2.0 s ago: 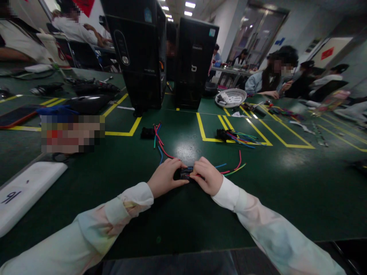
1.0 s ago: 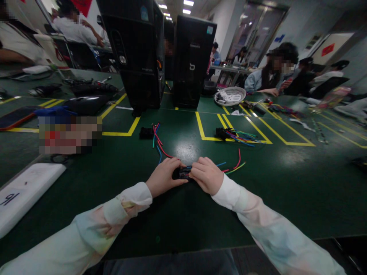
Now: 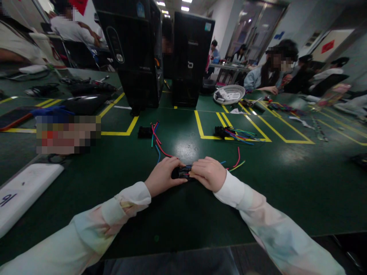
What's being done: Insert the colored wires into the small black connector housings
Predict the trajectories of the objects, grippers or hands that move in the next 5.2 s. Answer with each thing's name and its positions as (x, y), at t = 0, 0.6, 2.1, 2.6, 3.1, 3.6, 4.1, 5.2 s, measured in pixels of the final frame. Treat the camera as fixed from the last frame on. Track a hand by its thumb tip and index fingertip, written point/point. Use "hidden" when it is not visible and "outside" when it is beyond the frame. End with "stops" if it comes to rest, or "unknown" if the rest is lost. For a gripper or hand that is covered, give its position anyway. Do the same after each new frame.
right hand: (189, 175)/(194, 177) (189, 173)/(193, 176) (194, 176)/(193, 181) (191, 174)/(187, 180) (190, 171)/(189, 180) (193, 173)/(190, 172) (189, 174)/(188, 174) (190, 178)/(189, 180)

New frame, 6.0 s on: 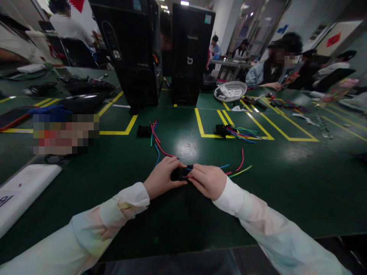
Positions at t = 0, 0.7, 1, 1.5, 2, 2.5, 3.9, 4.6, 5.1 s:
right hand: (191, 178)/(191, 178) (189, 181)/(190, 182) (189, 179)/(192, 181) (190, 178)/(194, 181) (189, 173)/(189, 174) (188, 170)/(190, 172) (190, 169)/(191, 171) (192, 170)/(192, 172) (193, 167)/(193, 170)

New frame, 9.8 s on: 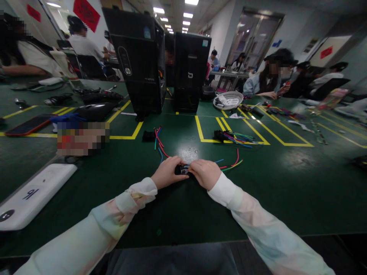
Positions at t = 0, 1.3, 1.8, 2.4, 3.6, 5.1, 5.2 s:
red wire with metal terminal: hidden hidden (204, 162) (201, 167) (196, 188) stops
right hand: (189, 170)/(192, 172) (189, 170)/(192, 173) (197, 162)/(200, 166) (196, 168)/(196, 169) (199, 166)/(198, 165) (194, 165)/(195, 168) (195, 167)/(196, 170)

